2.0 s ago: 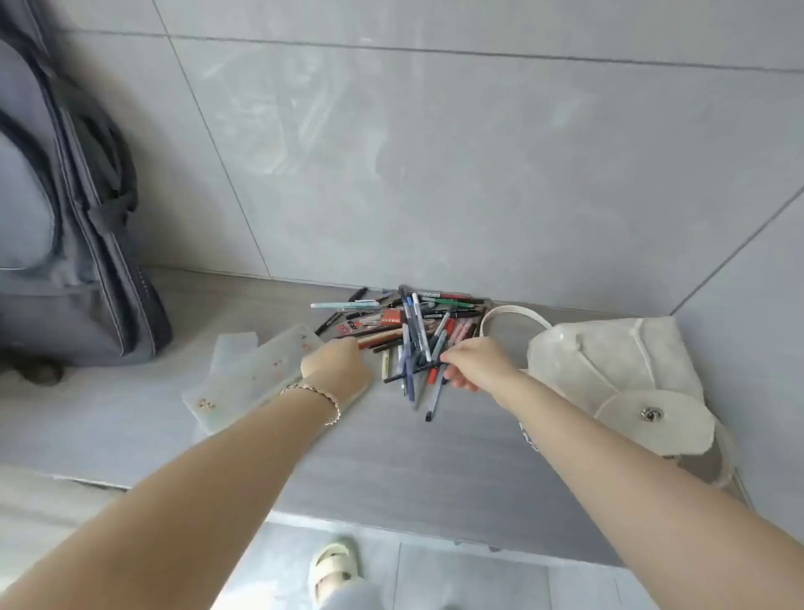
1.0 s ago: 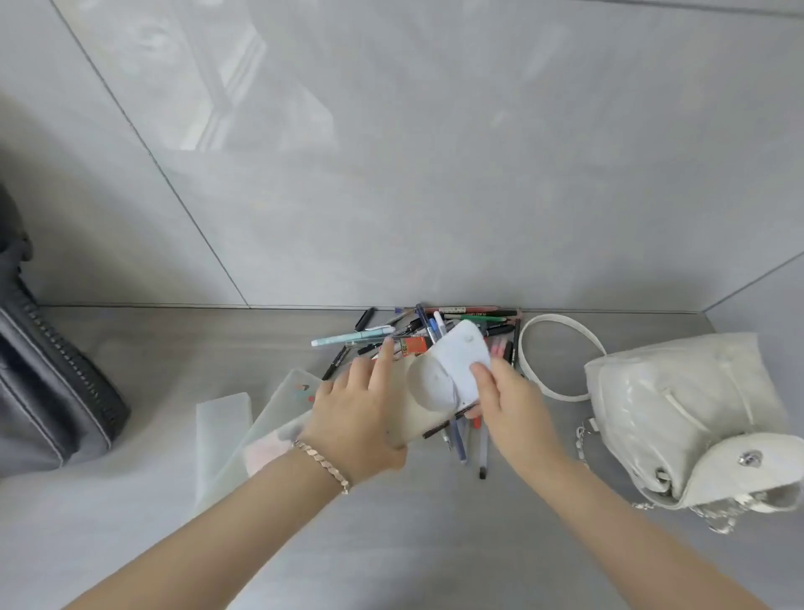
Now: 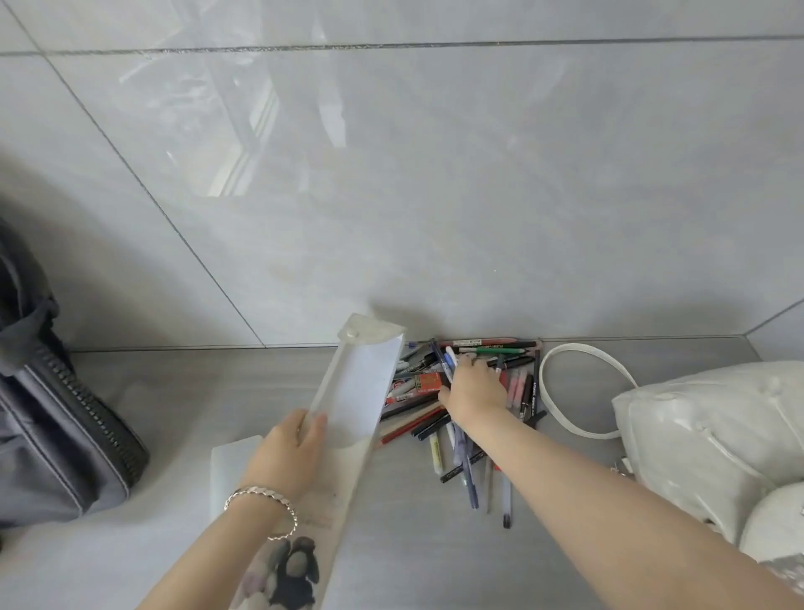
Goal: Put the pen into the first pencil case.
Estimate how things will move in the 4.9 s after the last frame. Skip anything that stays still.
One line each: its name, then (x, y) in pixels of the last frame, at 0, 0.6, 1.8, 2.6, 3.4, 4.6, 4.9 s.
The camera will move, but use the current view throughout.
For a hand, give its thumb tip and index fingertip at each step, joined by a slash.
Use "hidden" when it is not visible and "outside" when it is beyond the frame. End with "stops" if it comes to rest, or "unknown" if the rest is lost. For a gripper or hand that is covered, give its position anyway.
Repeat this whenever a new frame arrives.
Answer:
white cartoon-print pencil case: (329, 478) (370, 483) (349, 473) (365, 486) (385, 488) (338, 463) (332, 458)
bunch of blue and clear pens: (450, 371) (466, 350) (387, 395) (400, 410) (425, 427) (374, 394) (371, 391)
gray and white pens: hidden hidden (478, 392) (477, 361) (410, 409) (349, 389) (344, 385)
left hand: (318, 408)/(316, 435) (369, 412)/(366, 441) (340, 397)/(336, 434) (354, 412)/(346, 448) (379, 413)/(384, 448) (326, 399)/(330, 430) (321, 397)/(324, 427)
right hand: (443, 384)/(464, 359) (440, 333)/(436, 323) (475, 405)/(475, 397) (469, 371)/(465, 355) (426, 400)/(417, 380) (435, 365)/(453, 394) (422, 393)/(448, 379)

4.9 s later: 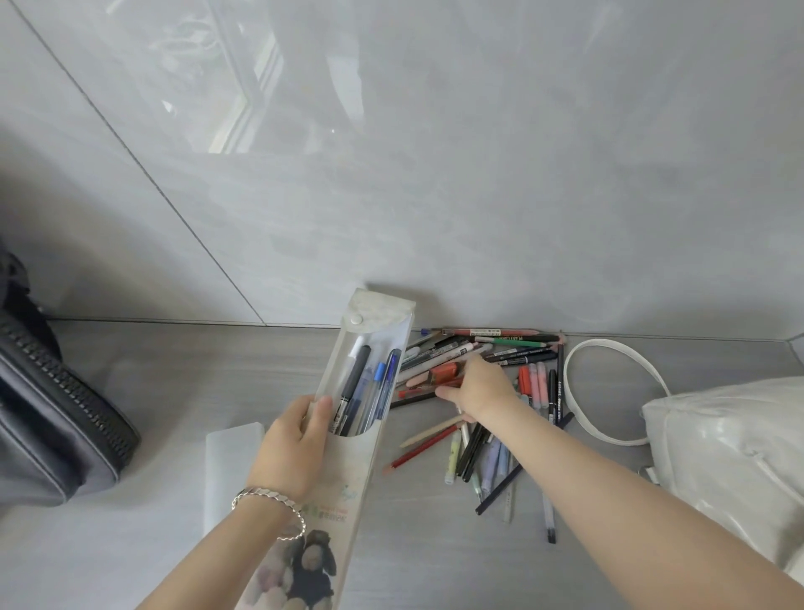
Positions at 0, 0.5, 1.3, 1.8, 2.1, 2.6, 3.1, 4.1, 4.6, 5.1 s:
white cartoon-print pencil case: (337, 463) (350, 459) (370, 457) (384, 467) (383, 486) (365, 494) (378, 473) (360, 460) (376, 510) (393, 542)
bunch of blue and clear pens: (381, 386) (393, 384) (418, 386) (431, 391) (443, 408) (419, 419) (438, 404) (407, 390) hidden hidden
gray and white pens: (352, 381) (366, 377) (392, 378) (405, 383) (413, 399) (389, 411) (404, 390) (375, 380) (408, 418) (407, 417)
pair of black pens: (521, 356) (513, 355) (501, 353) (548, 322) (517, 383) (492, 381) (416, 408) (388, 393) (414, 431) (426, 449)
bunch of black, red and blue pens: hidden hidden hidden hidden hidden hidden (518, 339) (504, 351) (481, 440) (445, 520)
left hand: (326, 393)/(329, 428) (339, 387)/(343, 423) (363, 388)/(363, 425) (376, 390)/(376, 426) (382, 405)/(375, 438) (360, 415)/(365, 442) (370, 392)/(376, 421) (348, 389)/(363, 410) (378, 418)/(373, 455) (399, 446)/(394, 483)
right hand: (433, 386)/(462, 372) (507, 345)/(493, 340) (514, 363)/(496, 354) (531, 312)/(520, 322) (510, 382)/(500, 394) (491, 384)/(484, 365) (459, 379)/(432, 368) (499, 369)/(508, 380) (488, 419)/(458, 400) (483, 447)/(441, 456)

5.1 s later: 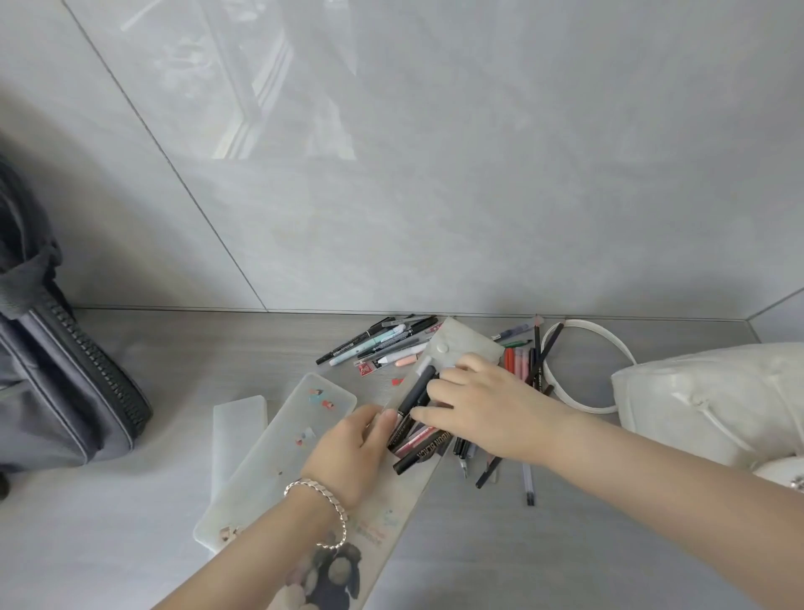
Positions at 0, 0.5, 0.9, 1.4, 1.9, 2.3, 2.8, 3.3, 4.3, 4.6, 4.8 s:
white cartoon-print pencil case: (383, 484) (384, 466) (384, 460) (380, 461) (386, 465) (375, 447) (347, 428) (349, 435) (381, 456) (385, 464) (390, 463)
gray and white pens: (396, 379) (395, 378) (393, 372) (389, 375) (406, 377) (383, 364) (351, 352) (353, 355) hidden hidden hidden
pair of black pens: (412, 402) (400, 392) (399, 384) (395, 385) (409, 390) (389, 375) (358, 361) (360, 364) hidden hidden hidden
bunch of black, red and blue pens: (425, 443) (484, 336) (456, 369) (518, 360) (466, 358) (422, 377) (387, 358) (390, 360) hidden hidden hidden
bunch of peach and dark pens: hidden hidden hidden hidden hidden (510, 328) (498, 334) (442, 334) (415, 408) (412, 419) (408, 389)
left hand: (389, 402)/(384, 436) (373, 390)/(379, 419) (375, 386)/(375, 418) (372, 388)/(369, 422) (382, 390)/(387, 418) (364, 377)/(373, 407) (332, 364)/(338, 386) (333, 368)/(334, 398) (374, 380)/(375, 415) (382, 393)/(382, 427) (386, 388)/(389, 418)
right hand: (461, 396)/(426, 410) (459, 344)/(454, 364) (436, 374)/(434, 368) (465, 339)/(476, 368) (438, 359)/(478, 297) (454, 350)/(457, 326) (524, 327)/(511, 323) (467, 335)/(454, 329) (425, 413)/(412, 398) (409, 409)/(427, 397) (394, 414)/(404, 411)

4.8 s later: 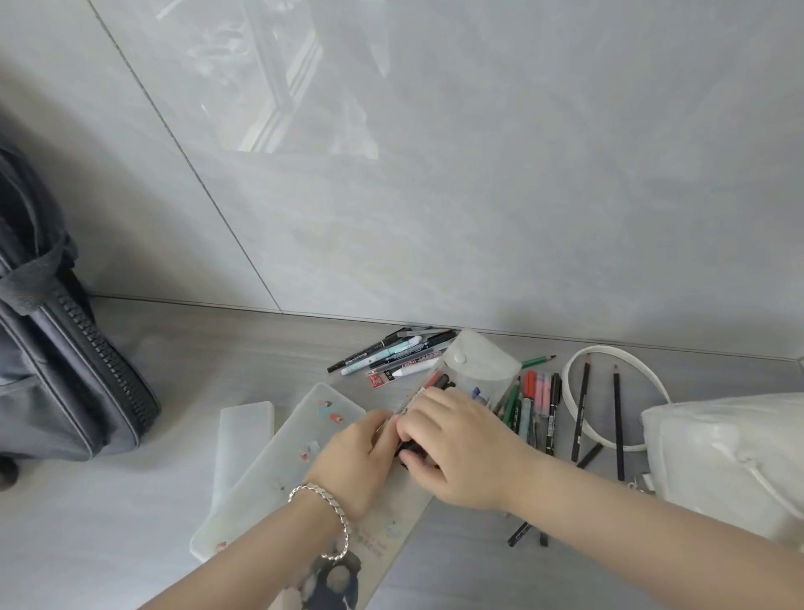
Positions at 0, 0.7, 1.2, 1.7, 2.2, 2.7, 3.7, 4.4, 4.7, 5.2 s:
white cartoon-print pencil case: (396, 493) (339, 444) (343, 452) (350, 459) (334, 460) (340, 478) (373, 511) (370, 499) (393, 525) (379, 519)
bunch of peach and dark pens: (421, 421) (373, 382) (378, 389) (386, 398) (368, 397) (381, 422) (419, 472) (430, 444) (452, 492) (423, 459)
white pen: hidden (437, 365) (446, 364) (449, 372) (430, 371) (520, 335) (435, 385) (544, 407) (459, 452) (402, 431)
red and clear refill packet: hidden hidden hidden (432, 393) (420, 383) (474, 379) (419, 444) (405, 416) (447, 427) (409, 441)
left hand: (397, 411)/(398, 443) (327, 376)/(339, 400) (331, 383)/(335, 409) (339, 389)/(343, 419) (324, 389)/(335, 408) (335, 402)/(340, 427) (371, 430)/(375, 467) (377, 420)/(372, 459) (405, 437)/(407, 466) (370, 431)/(383, 466)
right hand: (404, 443)/(415, 440) (476, 355)/(459, 332) (484, 364)/(484, 363) (478, 385)/(469, 367) (455, 387)/(459, 371) (531, 354)/(541, 371) (457, 405)/(452, 385) (575, 362)/(524, 394) (452, 412)/(480, 402) (383, 442)/(410, 362)

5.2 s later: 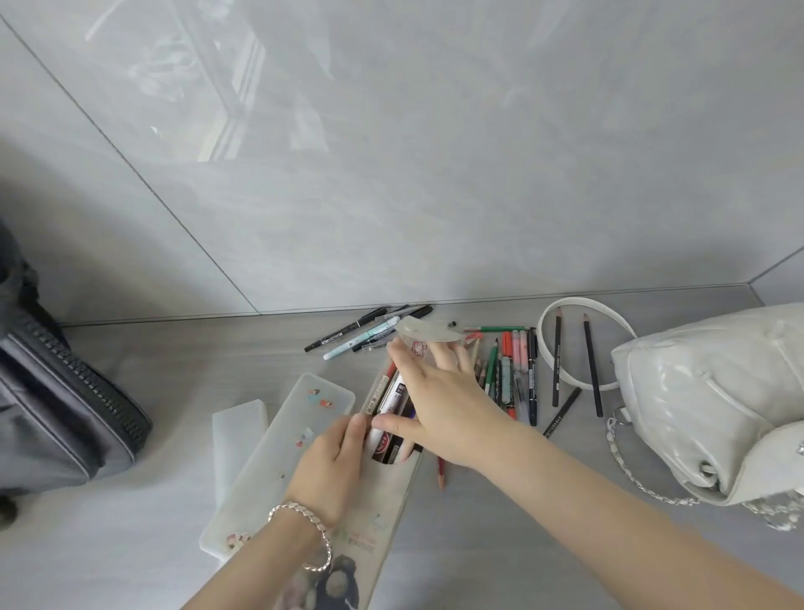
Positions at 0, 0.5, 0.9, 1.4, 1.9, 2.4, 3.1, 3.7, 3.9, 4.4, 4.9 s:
white cartoon-print pencil case: (377, 484) (341, 463) (345, 470) (376, 474) (376, 484) (389, 497) (384, 484) (405, 480) (407, 479) (426, 424) (420, 408)
bunch of peach and dark pens: (408, 420) (382, 399) (384, 404) (415, 422) (423, 425) (435, 448) (429, 430) (452, 429) (451, 432) (489, 408) hidden
white pen: (389, 402) (352, 388) (355, 392) (385, 394) (392, 404) (407, 427) (401, 407) (423, 401) (425, 404) (472, 376) hidden
red and clear refill packet: (396, 409) (359, 393) (362, 399) (393, 401) (404, 398) (423, 417) (416, 402) (432, 409) (437, 407) (485, 382) hidden
white and green pen: (452, 392) (452, 392) (465, 386) (424, 384) (409, 423) (421, 445) (417, 425) (439, 427) (440, 431) (480, 398) hidden
left hand: (357, 406)/(375, 436) (325, 389)/(345, 412) (326, 399)/(345, 418) (354, 399)/(370, 426) (360, 409)/(377, 429) (372, 420)/(385, 433) (369, 410)/(386, 426) (396, 408)/(412, 435) (407, 404)/(421, 420) (395, 503)/(360, 420) (406, 476)/(364, 387)
right hand: (369, 411)/(386, 334) (457, 371)/(459, 370) (451, 369)/(463, 378) (421, 355)/(430, 316) (438, 344)/(428, 314) (410, 377)/(423, 354) (475, 384)/(458, 356) (434, 362)/(429, 357) (432, 369)/(438, 367) (489, 352)/(487, 354) (483, 353)/(545, 308)

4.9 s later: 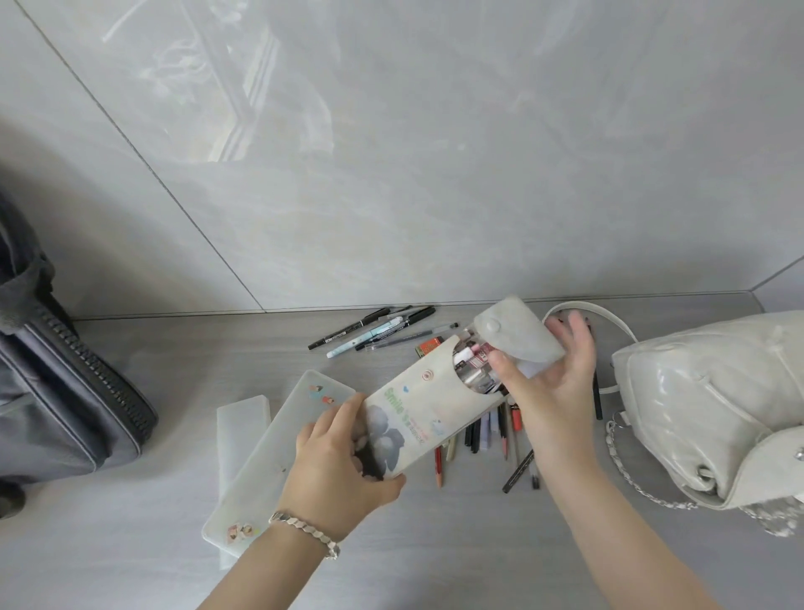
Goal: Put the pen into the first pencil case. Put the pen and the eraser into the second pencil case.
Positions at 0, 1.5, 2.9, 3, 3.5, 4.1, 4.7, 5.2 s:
white cartoon-print pencil case: (421, 405) (412, 441) (286, 403) (253, 407) (275, 417) (294, 452) stops
translucent pencil box with stickers: (276, 459) (276, 459) (276, 459) (276, 459) (348, 422) (386, 448) (407, 468) (411, 478)
left hand: (406, 472)/(366, 384) (360, 441)/(388, 395) (323, 429)/(282, 409) (295, 423)/(253, 409) (311, 436)/(260, 435) (439, 444)/(364, 372) (430, 445)/(415, 410) (438, 476)/(421, 428)
right hand: (484, 352)/(546, 310) (470, 441)/(468, 434) (386, 373)/(393, 379) (326, 427)/(342, 448) (382, 378)/(393, 376) (411, 385)/(418, 394) (407, 426)/(408, 383) (416, 441)/(404, 409)

